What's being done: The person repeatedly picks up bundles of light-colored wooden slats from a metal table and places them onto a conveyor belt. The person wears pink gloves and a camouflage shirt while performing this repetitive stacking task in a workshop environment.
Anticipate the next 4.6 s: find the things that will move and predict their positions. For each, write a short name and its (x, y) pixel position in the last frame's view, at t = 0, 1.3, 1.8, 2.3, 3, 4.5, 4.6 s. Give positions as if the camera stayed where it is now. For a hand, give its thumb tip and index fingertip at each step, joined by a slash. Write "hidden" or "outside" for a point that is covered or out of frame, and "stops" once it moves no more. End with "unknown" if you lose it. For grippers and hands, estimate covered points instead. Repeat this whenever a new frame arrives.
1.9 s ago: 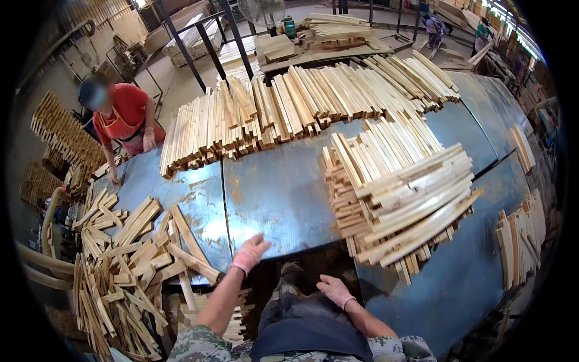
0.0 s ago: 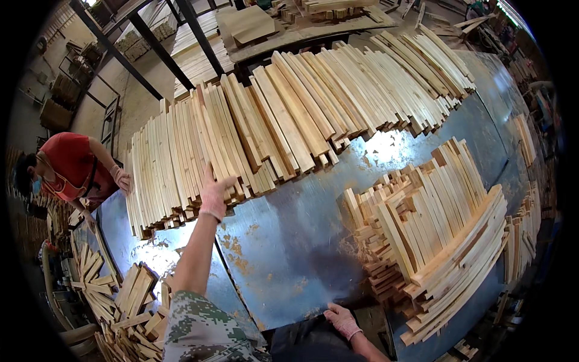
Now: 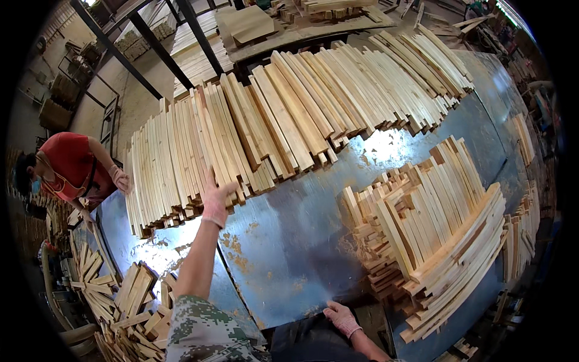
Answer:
small bunch of wooden slats: (215, 138) (466, 229) (450, 222) stops
left hand: (237, 187)/(216, 168) (428, 262)/(422, 234) (302, 263)/(297, 253) (196, 215)/(181, 215) (187, 210)/(174, 217) (194, 214)/(180, 205) (194, 217)/(181, 208)
right hand: (324, 311)/(328, 305) (343, 323)/(343, 311) (318, 297)/(319, 288) (277, 178)/(289, 155) (260, 155)/(268, 134) (253, 144)/(271, 130) (253, 143)/(269, 138)

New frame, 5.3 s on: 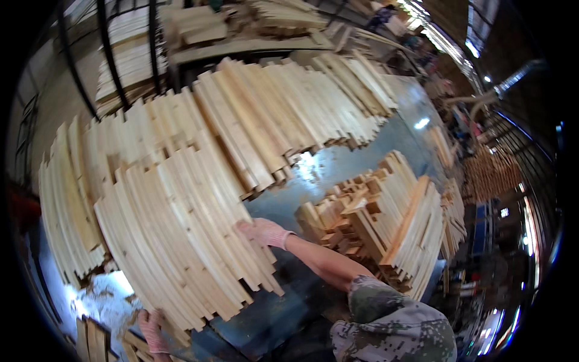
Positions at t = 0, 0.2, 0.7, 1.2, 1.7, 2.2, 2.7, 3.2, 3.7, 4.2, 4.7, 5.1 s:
wide bundle of pale wooden slats: (185, 235) (185, 235) (202, 263) (183, 311) outside outside outside outside outside hidden hidden hidden
left hand: (158, 310)/(151, 302) (134, 277)/(137, 273) (163, 310)/(159, 300) outside outside outside outside unknown
right hand: (239, 224)/(250, 236) (232, 218)/(238, 223) (249, 254)/(246, 247) (282, 307)/(263, 291) outside/(331, 360) outside outside unknown

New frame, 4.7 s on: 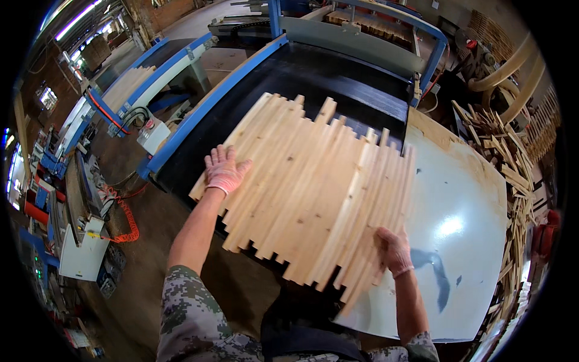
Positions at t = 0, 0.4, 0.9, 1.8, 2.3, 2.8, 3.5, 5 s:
wide bundle of pale wooden slats: (321, 204) (277, 175) (301, 179) hidden hidden hidden hidden hidden
narrow bundle of pale wooden slats: (249, 158) (211, 133) (233, 125) hidden hidden hidden hidden hidden
left hand: (248, 164)/(229, 147) (212, 151)/(196, 139) (243, 145)/(246, 131) outside outside outside (489, 340)/(492, 330) (490, 330)/(492, 326)
right hand: (380, 232)/(383, 223) (315, 195)/(329, 192) (300, 259)/(306, 243) outside outside outside (474, 358)/(469, 359) outside

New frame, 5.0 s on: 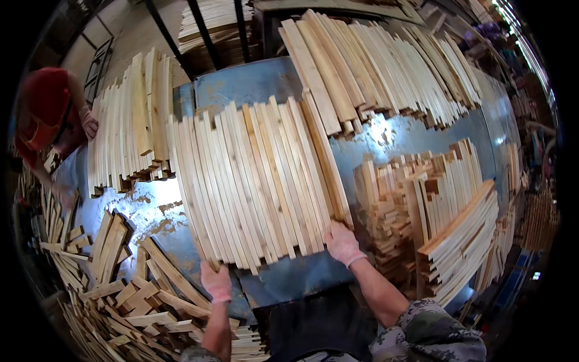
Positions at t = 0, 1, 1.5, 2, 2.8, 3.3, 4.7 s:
wide bundle of pale wooden slats: (258, 181) (276, 223) (272, 226) (264, 225) (284, 253) (284, 283) outside
left hand: (223, 266)/(213, 262) (213, 253)/(192, 255) (216, 254)/(194, 256) (206, 255)/(190, 245) (231, 280)/(227, 264) (237, 323)/(228, 305) outside
right hand: (326, 233)/(331, 229) (344, 235)/(346, 229) (344, 244)/(342, 238) (352, 215)/(353, 205) (345, 259)/(343, 245) (353, 278)/(347, 267) outside

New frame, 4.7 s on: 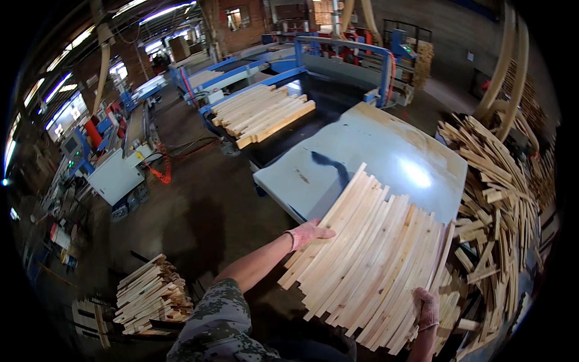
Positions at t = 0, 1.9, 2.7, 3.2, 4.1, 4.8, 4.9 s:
wide bundle of pale wooden slats: (371, 262) (320, 157) (329, 169) (342, 175) stops
left hand: (333, 234)/(332, 227) (306, 146)/(301, 141) (315, 159)/(316, 148) (255, 117)/(253, 110) (213, 103)/(211, 97) (233, 157)/(237, 167) (236, 162)/(240, 173)
right hand: (421, 290)/(425, 287) (348, 165)/(362, 175) (358, 181)/(373, 187) (338, 166)/(357, 157) (290, 144)/(309, 149) (238, 199)/(245, 205) (240, 227)/(247, 239)

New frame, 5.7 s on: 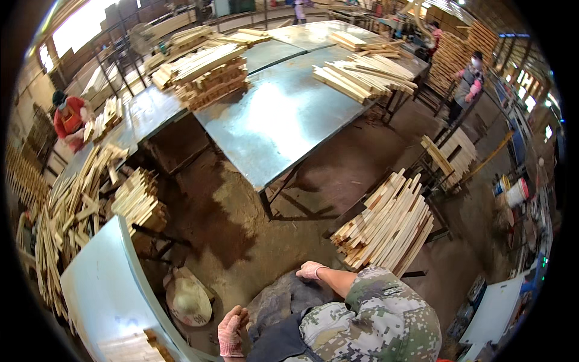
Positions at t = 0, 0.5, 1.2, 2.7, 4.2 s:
left hand: (235, 317)/(238, 308) (208, 257)/(217, 255) (175, 184)/(182, 187) (140, 119)/(139, 124) (149, 97)/(145, 101)
right hand: (298, 276)/(303, 274) (300, 271)/(303, 274) (233, 201)/(235, 203) (159, 109)/(165, 109) (147, 102)/(152, 101)

